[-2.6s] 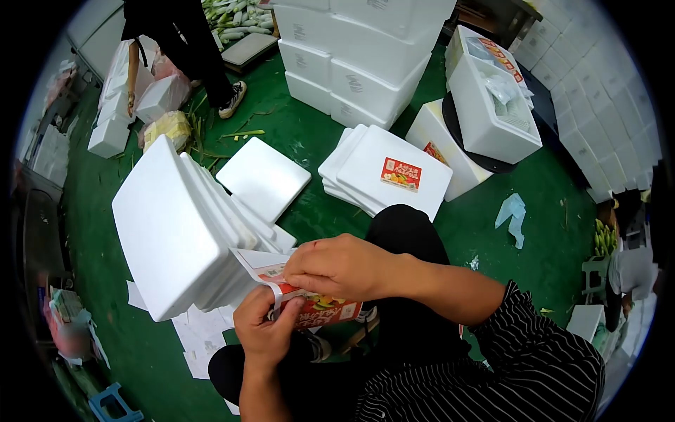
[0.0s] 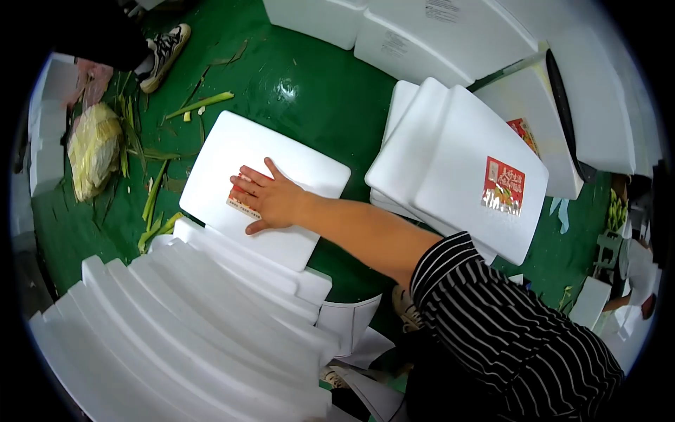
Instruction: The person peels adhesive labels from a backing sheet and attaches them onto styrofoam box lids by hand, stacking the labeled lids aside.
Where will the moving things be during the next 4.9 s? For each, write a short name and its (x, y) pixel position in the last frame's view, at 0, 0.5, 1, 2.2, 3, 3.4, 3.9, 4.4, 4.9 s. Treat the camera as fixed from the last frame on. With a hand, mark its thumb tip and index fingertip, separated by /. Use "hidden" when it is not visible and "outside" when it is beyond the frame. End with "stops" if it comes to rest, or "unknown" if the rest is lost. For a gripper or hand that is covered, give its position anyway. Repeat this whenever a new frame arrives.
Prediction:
white styrofoam lid: (266, 190) (377, 198) (537, 216) (506, 247) stops
white styrofoam lid: (79, 371) (79, 371) (79, 371) (79, 371) (79, 371) (79, 371) (79, 371) outside (505, 125)
red adhesive label: hidden hidden hidden outside (387, 418) hidden (156, 369) (133, 372) (464, 74)

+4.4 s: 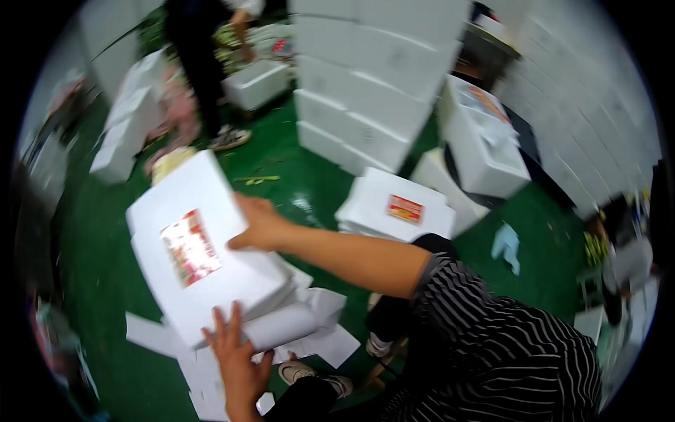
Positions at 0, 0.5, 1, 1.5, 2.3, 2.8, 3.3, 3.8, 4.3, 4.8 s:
strip of red labels on backing paper: (280, 325) (317, 339) (311, 323) (304, 319) (336, 311) (320, 339) (330, 345) (351, 349) (319, 309) (284, 319)
white styrofoam lid: (200, 248) (372, 172) (349, 216) (402, 209) stops
red adhesive label: (191, 248) (376, 164) (347, 214) (417, 209) stops
red adhesive label: hidden hidden hidden hidden (334, 293) (310, 324) (312, 328) (334, 326) (343, 144) (177, 260)
left hand: (270, 355)/(262, 349) (315, 369)/(287, 333) (302, 323)/(290, 300) (299, 321)/(271, 290) (323, 331)/(314, 322) (338, 342)/(329, 337) (341, 345)/(330, 342) (343, 349)/(334, 345) (307, 377)/(303, 371) (246, 340)/(247, 341)
right hand: (231, 247)/(235, 195) (417, 157)/(409, 138) (389, 251)/(378, 234) (438, 211)/(442, 202) (373, 272)/(380, 233) (344, 344)/(336, 329) (340, 344)/(337, 331) (347, 338)/(339, 329) (365, 133)/(351, 134) (181, 273)/(171, 272)

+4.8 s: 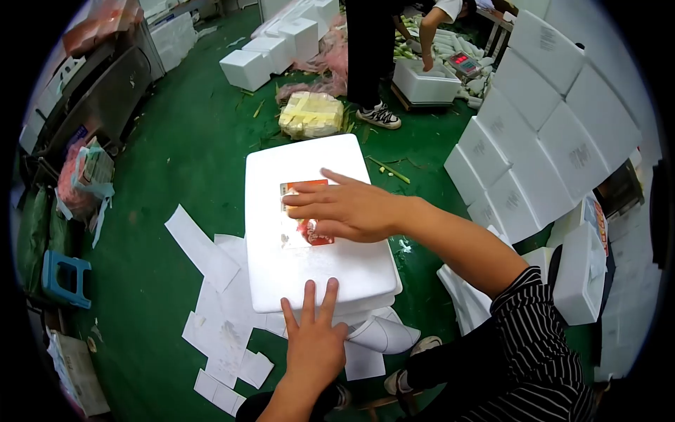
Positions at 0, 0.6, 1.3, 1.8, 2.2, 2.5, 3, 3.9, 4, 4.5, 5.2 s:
strip of red labels on backing paper: (380, 335) (380, 327) (337, 348) (372, 310) (400, 293) (403, 296) (374, 325) (382, 347) stops
white styrofoam lid: (316, 222) (318, 220) (498, 264) (500, 269) (500, 269) (500, 269) (500, 269) (500, 269) (500, 269) (500, 269) hidden
white styrofoam lid: hidden hidden (329, 227) (329, 227) (329, 227) (329, 227) (329, 227) (329, 227) (329, 227) (323, 218) (491, 268)
red adhesive label: (308, 213) (307, 212) (515, 274) (515, 285) (515, 285) (515, 285) (515, 285) (515, 285) (515, 285) (515, 285) hidden
red adhesive label: hidden hidden (362, 379) (412, 338) (442, 320) (444, 330) (421, 345) (323, 215) (320, 214) (313, 210) (515, 272)
left hand: (338, 341)/(338, 341) (340, 343)/(340, 344) (405, 379)/(403, 372) (448, 345)/(440, 331) (447, 399)/(452, 387) (444, 391)/(447, 385) (443, 387)/(441, 391) (300, 289)/(263, 266) (301, 289)/(265, 265) (295, 293)/(266, 267) (367, 312)/(364, 285)
right hand: (319, 239)/(299, 225) (373, 242)/(402, 205) (545, 293)/(551, 276) (488, 370)/(506, 316) (511, 350)/(526, 301) (517, 364)/(551, 339) (472, 368)/(466, 369) (335, 246)/(312, 226) (324, 233)/(304, 216) (384, 246)/(407, 223) (555, 294)/(568, 287)

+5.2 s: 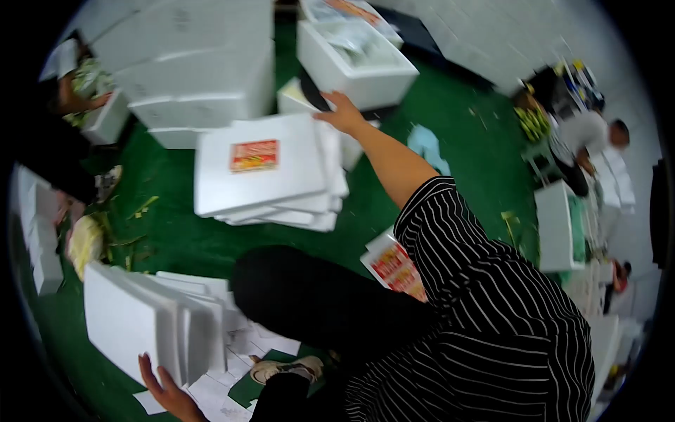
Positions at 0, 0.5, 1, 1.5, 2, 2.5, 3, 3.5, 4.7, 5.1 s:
strip of red labels on backing paper: (399, 269) (409, 265) (415, 272) (414, 272) (411, 270) (422, 269) hidden (137, 396) (212, 395) (186, 373)
white styrofoam lid: (262, 164) (242, 169) stops
red adhesive label: hidden hidden hidden hidden hidden (415, 238) (262, 258) (138, 399) (92, 209) (108, 333)
red adhesive label: hidden hidden hidden hidden hidden hidden hidden hidden (242, 413) (227, 406)
left hand: (156, 368)/(140, 356) (195, 365)/(187, 358) (212, 349)/(202, 339) (236, 361)/(223, 344) (250, 348)/(243, 337) (329, 357)/(323, 356) (209, 418)/(170, 343) outside/(171, 417) (210, 412)/(204, 403) (179, 383)/(181, 385)
right hand: (319, 114)/(327, 92) (403, 255)/(413, 242) (409, 254)/(411, 247) (416, 257)/(417, 254) (404, 263)/(415, 253) (430, 247)/(435, 246) (416, 288)/(336, 205) outside (89, 199)/(88, 205) (121, 335)/(119, 341)

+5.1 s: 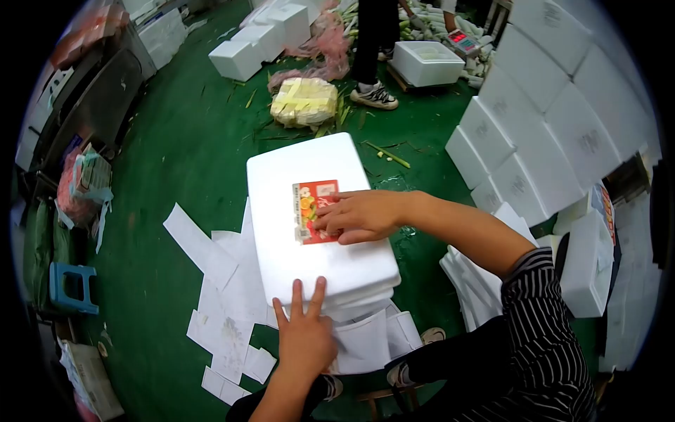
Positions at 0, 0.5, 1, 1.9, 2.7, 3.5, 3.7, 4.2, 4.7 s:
strip of red labels on backing paper: (356, 343) (363, 344) (372, 319) (455, 355) (405, 416) (354, 317) (354, 313) (363, 322) (434, 355)
white styrofoam lid: (321, 216) (321, 216) (345, 196) (521, 256) (521, 256) (521, 256) (521, 256) (521, 256) hidden
white styrofoam lid: hidden hidden hidden (320, 216) (320, 216) (320, 216) (320, 216) (336, 215) (523, 248)
red adhesive label: (317, 212) (318, 210) (352, 186) (532, 260) (532, 260) (532, 260) (532, 260) (532, 260) hidden
red adhesive label: (356, 400) (357, 382) (359, 362) (442, 334) (396, 387) (316, 206) (316, 208) (324, 208) (530, 244)
left hand: (324, 333)/(321, 335) (328, 330)/(324, 331) (333, 340)/(339, 303) (431, 395)/(423, 361) (402, 408)/(396, 397) (317, 332)/(317, 330) (318, 331)/(317, 327) (340, 344)/(344, 327) (408, 388)/(402, 340)
right hand: (339, 240)/(320, 234) (344, 306)/(312, 281) (414, 256)/(426, 213) (486, 345)/(511, 287) (419, 417)/(419, 401) (327, 241)/(305, 226) (306, 187)/(293, 172) (363, 253)/(386, 216) (562, 270)/(560, 253)

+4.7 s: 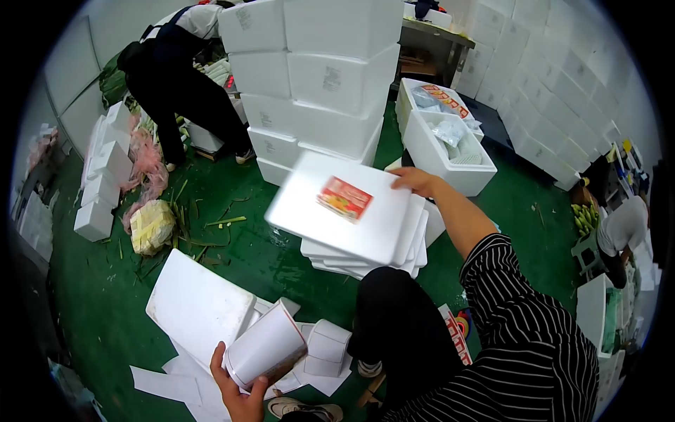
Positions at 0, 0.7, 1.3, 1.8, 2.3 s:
strip of red labels on backing paper: (266, 346) (253, 373) (264, 392) (274, 394) (279, 391)
white styrofoam lid: (341, 207) (339, 233) stops
red adhesive label: (345, 198) (343, 226) stops
left hand: (263, 378)/(229, 349) (261, 385)/(251, 374) (266, 392)/(258, 382) (262, 389)/(256, 379) (271, 389)/(264, 377)
right hand: (393, 188)/(385, 177) (263, 349)/(249, 316) (257, 382)/(252, 371) (259, 382)/(256, 372) (263, 374)/(263, 367)

